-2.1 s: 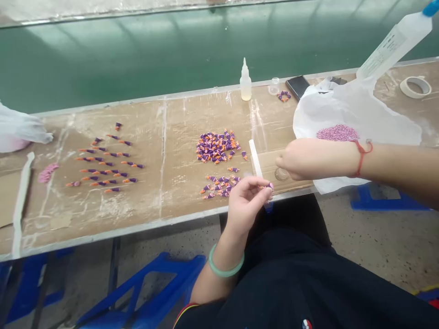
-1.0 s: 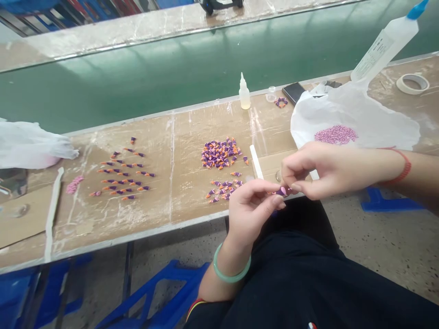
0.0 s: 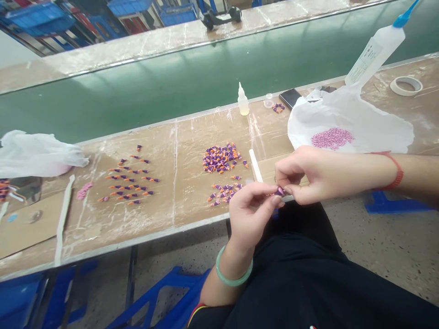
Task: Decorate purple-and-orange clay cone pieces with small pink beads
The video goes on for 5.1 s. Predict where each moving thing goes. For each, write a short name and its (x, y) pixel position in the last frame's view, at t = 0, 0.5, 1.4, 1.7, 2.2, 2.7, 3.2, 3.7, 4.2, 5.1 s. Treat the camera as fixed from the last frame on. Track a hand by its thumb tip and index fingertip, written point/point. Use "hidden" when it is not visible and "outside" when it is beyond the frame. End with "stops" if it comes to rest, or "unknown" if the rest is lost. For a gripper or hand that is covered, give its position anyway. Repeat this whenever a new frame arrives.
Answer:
purple-and-orange clay cone: (279, 191) (277, 189) (279, 194) (281, 193) (282, 195) (281, 194) (241, 190) hidden hidden hidden
purple-and-orange clay cone: (245, 164) (245, 164) (245, 164) (245, 164) (245, 164) (245, 164) (245, 164) (247, 166) (253, 169) (268, 195)
left hand: (280, 198)/(276, 192) (277, 196)/(272, 190) (280, 200)/(276, 194) (281, 200)/(279, 194) (280, 201)/(280, 196) (282, 200)/(279, 196) (240, 183)/(242, 183) (242, 165)/(246, 171) (253, 170)/(255, 173) (267, 193)/(262, 199)
right hand: (287, 198)/(299, 194) (286, 193)/(299, 194) (289, 192)/(295, 201) (288, 195)/(302, 201) (295, 193)/(308, 203) (291, 193)/(306, 201) (320, 159)/(320, 167) (335, 153)/(334, 155) (351, 147)/(347, 149) (337, 147)/(343, 148)

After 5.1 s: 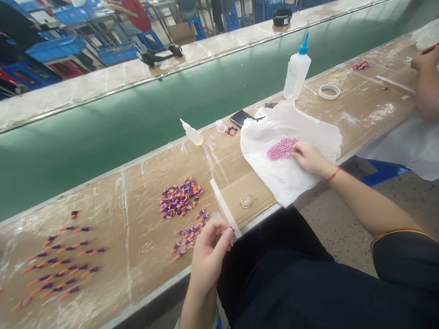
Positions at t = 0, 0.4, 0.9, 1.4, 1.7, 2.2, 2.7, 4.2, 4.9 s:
purple-and-orange clay cone: (232, 229) (231, 228) (240, 228) (251, 228) (260, 228) (255, 225) (254, 232) (222, 237) (209, 255)
small pink bead: hidden (297, 150) (292, 152) (288, 174) (258, 208) (259, 219) (259, 222) (233, 228) (227, 237)
right hand: (292, 155)/(296, 155) (297, 149)/(305, 147) (294, 146)/(295, 150) (288, 179)/(288, 178) (271, 209)/(278, 210) (258, 223)/(268, 223) (260, 222)/(263, 228) (257, 193)/(259, 202) (230, 239)/(241, 240)

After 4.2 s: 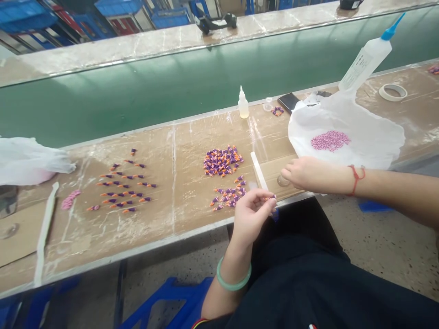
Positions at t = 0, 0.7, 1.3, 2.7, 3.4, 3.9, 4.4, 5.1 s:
purple-and-orange clay cone: (274, 196) (285, 197) (289, 196) (288, 196) (280, 194) (284, 195) (288, 199) (287, 198)
small pink bead: (275, 196) (286, 195) (290, 195) (289, 196) (281, 193) (285, 194) (288, 199) (288, 197)
left hand: (279, 199)/(273, 199) (289, 204)/(281, 199) (292, 203)/(285, 198) (291, 200)/(286, 197) (284, 197)/(277, 196) (287, 199)/(281, 197) (290, 205)/(286, 201) (289, 203)/(286, 200)
right hand: (296, 174)/(298, 182) (293, 196)/(303, 199) (296, 199)/(306, 203) (298, 199)/(314, 200) (291, 195)/(297, 202) (293, 198)/(299, 205) (297, 196)/(311, 205) (297, 196)/(323, 201)

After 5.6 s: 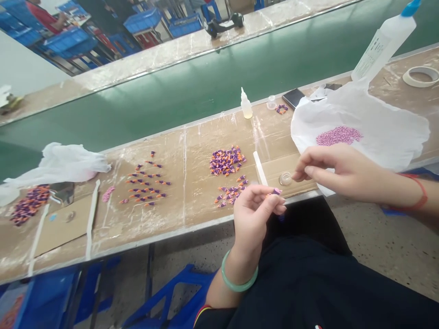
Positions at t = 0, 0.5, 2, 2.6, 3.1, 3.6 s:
purple-and-orange clay cone: (276, 192) (249, 186) hidden hidden hidden hidden
purple-and-orange clay cone: hidden hidden (235, 169) (235, 161) (245, 182) (254, 188)
left hand: (279, 195)/(275, 193) (253, 187)/(250, 190) (234, 172)/(235, 173) (235, 163)/(235, 168) (246, 183)/(242, 185) (252, 188)/(249, 189)
right hand: (307, 174)/(300, 181) (337, 157)/(334, 163) (345, 150)/(347, 152) (349, 148)/(348, 150) (344, 147)/(346, 149) (357, 140)/(365, 142)

